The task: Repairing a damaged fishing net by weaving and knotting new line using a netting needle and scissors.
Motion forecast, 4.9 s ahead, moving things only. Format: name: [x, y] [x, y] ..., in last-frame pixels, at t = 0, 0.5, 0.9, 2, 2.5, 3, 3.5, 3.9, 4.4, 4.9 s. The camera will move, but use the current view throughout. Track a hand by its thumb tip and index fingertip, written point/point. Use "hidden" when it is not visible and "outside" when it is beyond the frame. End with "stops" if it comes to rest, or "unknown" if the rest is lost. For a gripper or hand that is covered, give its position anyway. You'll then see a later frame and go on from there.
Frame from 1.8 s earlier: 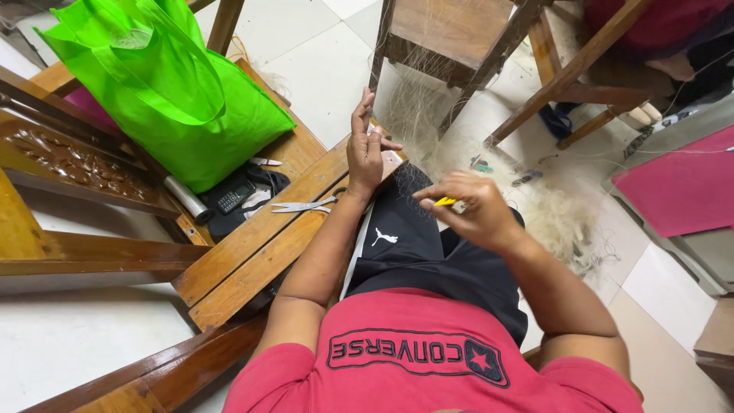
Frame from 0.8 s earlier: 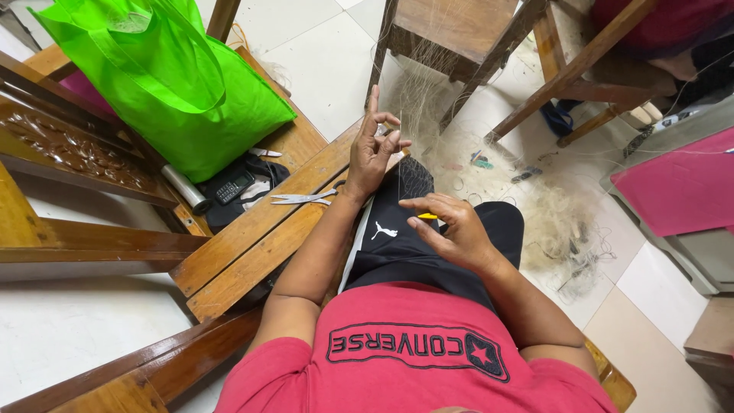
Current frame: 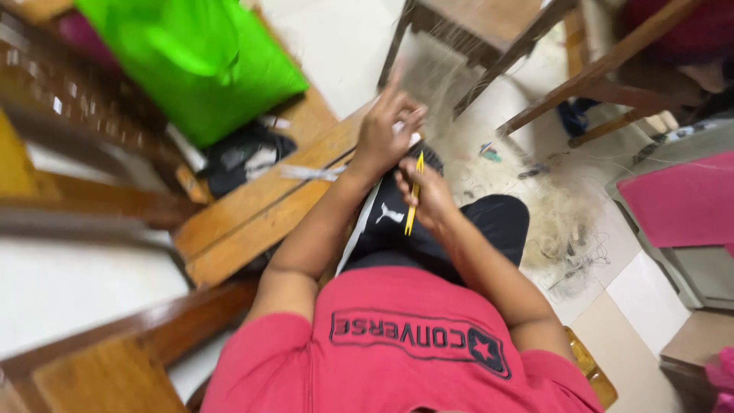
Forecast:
black-handled metal scissors: [318, 173] [309, 167] [310, 167] [367, 187] [418, 197] [519, 180] [514, 156] [511, 144] [510, 129] [515, 129]
yellow netting needle: [415, 193] [373, 148] [377, 209] [382, 188] [439, 212] [539, 245] [523, 195] [520, 182] [514, 169] [515, 168]
translucent nylon fishing net: [428, 92] [431, 94] [435, 99] [444, 90] [450, 104] [457, 106] [463, 102] [472, 104] [478, 104] [481, 103]
left hand: [426, 110]/[417, 118] [440, 117]/[427, 123] [433, 125]/[426, 130] [416, 115]/[414, 124] [439, 129]/[431, 136] [466, 144]/[459, 150] [474, 155]/[473, 155] [487, 168]/[485, 165] stops
right hand: [408, 169]/[403, 169] [362, 191]/[361, 190] [398, 204]/[397, 204] [372, 201]/[372, 185] [424, 221]/[426, 207] [512, 218]/[528, 208] [498, 192]/[524, 186] [494, 176]/[516, 172] [490, 163]/[508, 158] [491, 163]/[509, 159]

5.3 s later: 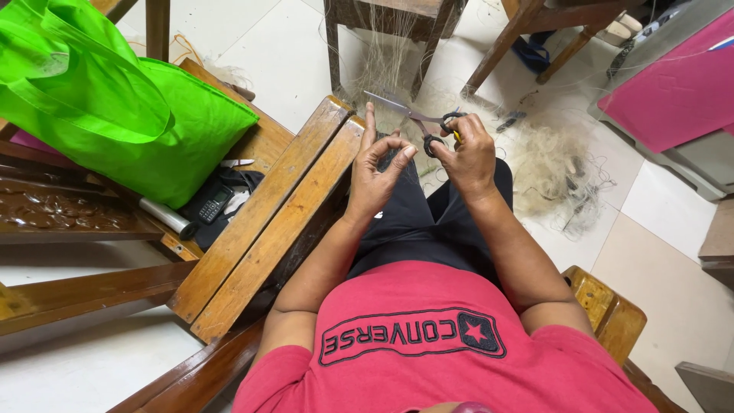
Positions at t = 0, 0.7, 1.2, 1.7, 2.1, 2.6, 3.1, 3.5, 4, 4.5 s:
black-handled metal scissors: [413, 115] [405, 115] [403, 113] [409, 114] [354, 201] [269, 213] [265, 221] stops
yellow netting needle: [456, 135] [445, 128] [444, 128] [446, 133] [392, 199] [342, 187] [337, 179] [335, 171] [404, 197] [412, 123]
translucent nylon fishing net: [390, 89] [389, 91] [387, 91] [379, 88] [352, 89] [350, 76] [367, 82] [363, 87] [359, 94] [379, 78]
left hand: [413, 147]/[413, 145] [410, 152]/[412, 149] [411, 152]/[413, 148] [393, 141]/[394, 134] [289, 108]/[300, 77] [325, 132]/[339, 88] [312, 134]/[332, 91] [305, 136]/[328, 90] [299, 138]/[320, 95] [337, 133]/[344, 94]
right hand: [432, 141]/[445, 135] [417, 152]/[439, 132] [416, 150]/[437, 131] [417, 152]/[435, 137] [376, 220]/[391, 208] [323, 203]/[323, 185] [332, 197]/[322, 188] [328, 214]/[311, 213] [381, 212]/[366, 217] [399, 83]/[382, 71]

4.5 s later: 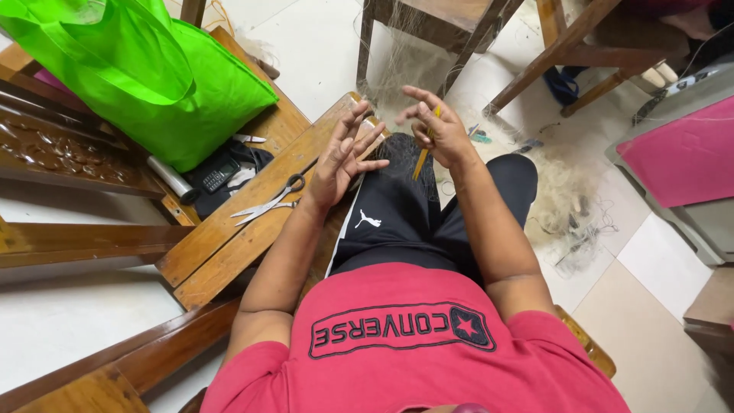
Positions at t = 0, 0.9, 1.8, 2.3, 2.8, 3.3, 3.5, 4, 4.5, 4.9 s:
yellow netting needle: [427, 143] [508, 157] [517, 147] [512, 131] [497, 143] [492, 144] [493, 143] [526, 105] [517, 69] [529, 58]
translucent nylon fishing net: [401, 98] [456, 74] [455, 36] [453, 33] [454, 29] [440, 48] [440, 48] [458, 42] [464, 35] [458, 39]
left hand: [349, 143]/[364, 106] [421, 97]/[424, 89] [450, 56]/[463, 51] [434, 70]/[454, 74] [415, 70]/[446, 70] [419, 80]/[429, 74] [417, 82]/[428, 80] [444, 84]/[438, 82] [472, 92]/[469, 82] [463, 93]/[462, 93]
right hand: [421, 102]/[407, 86] [497, 128]/[493, 124] [501, 123]/[498, 119] [502, 104]/[496, 101] [484, 117]/[479, 111] [480, 117]/[473, 111] [485, 114]/[476, 108] [555, 67]/[531, 54] [547, 26]/[518, 20] [565, 13]/[535, 10]

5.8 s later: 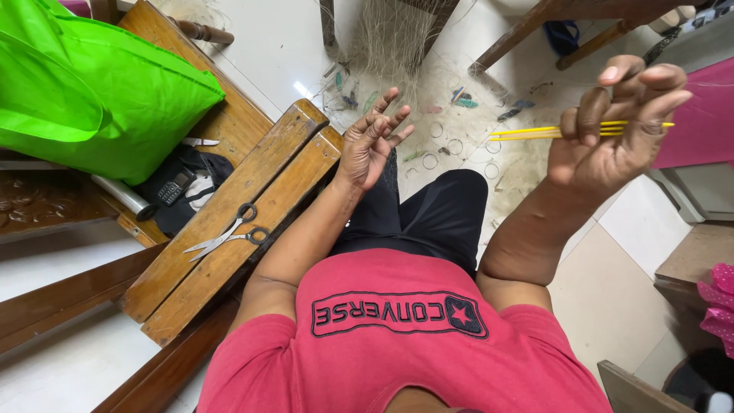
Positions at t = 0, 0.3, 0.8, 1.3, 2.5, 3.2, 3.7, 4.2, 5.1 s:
yellow netting needle: [579, 131] [619, 136] [603, 144] [441, 144] [426, 137] [423, 139] [415, 148] [420, 81] [418, 65]
translucent nylon fishing net: [390, 71] [390, 71] [391, 68] [393, 76] [382, 83] [380, 84] [380, 85] [375, 84] [377, 79]
left hand: [384, 122]/[385, 124] [384, 121]/[385, 124] [390, 123]/[392, 122] [390, 126]/[394, 127] [366, 127]/[366, 123] [375, 124]/[366, 122] [367, 124]/[359, 123] [364, 124]/[360, 124] [375, 127]/[372, 128]
right hand: [679, 98]/[645, 80] [728, 117]/[712, 74] [620, 95]/[576, 128] [391, 142]/[394, 130] [383, 123]/[375, 120] [381, 125]/[375, 120] [382, 125]/[380, 113] [441, 89]/[398, 67] [410, 103]/[401, 104]

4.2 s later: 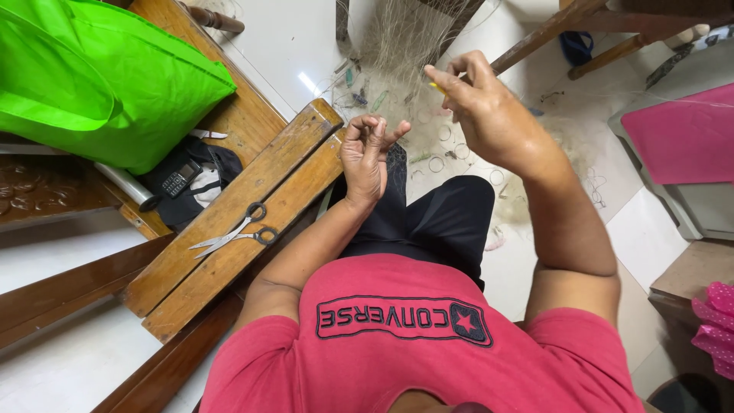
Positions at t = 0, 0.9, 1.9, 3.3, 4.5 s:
yellow netting needle: [445, 88] [442, 70] [389, 221] [289, 289] [438, 78]
translucent nylon fishing net: [396, 87] [399, 83] [403, 88] [412, 87] [396, 73]
left hand: [382, 126]/[377, 127] [394, 131]/[390, 132] [392, 128]/[390, 126] [403, 132]/[400, 135] [376, 124]/[369, 127]
right hand: [465, 97]/[424, 73] [430, 108]/[422, 109] [383, 250]/[376, 249] [281, 295]/[268, 292] [403, 78]/[400, 91]

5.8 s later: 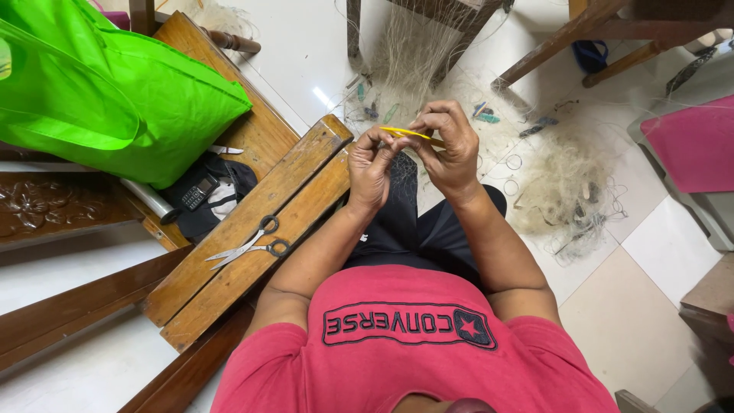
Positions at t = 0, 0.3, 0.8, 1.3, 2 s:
yellow netting needle: [413, 135] [407, 133] [459, 185] [426, 221] [397, 218]
right hand: [401, 129]/[411, 123] [396, 128]/[396, 122] [480, 160]/[476, 154] [390, 219]/[385, 211] [352, 212]/[359, 209]

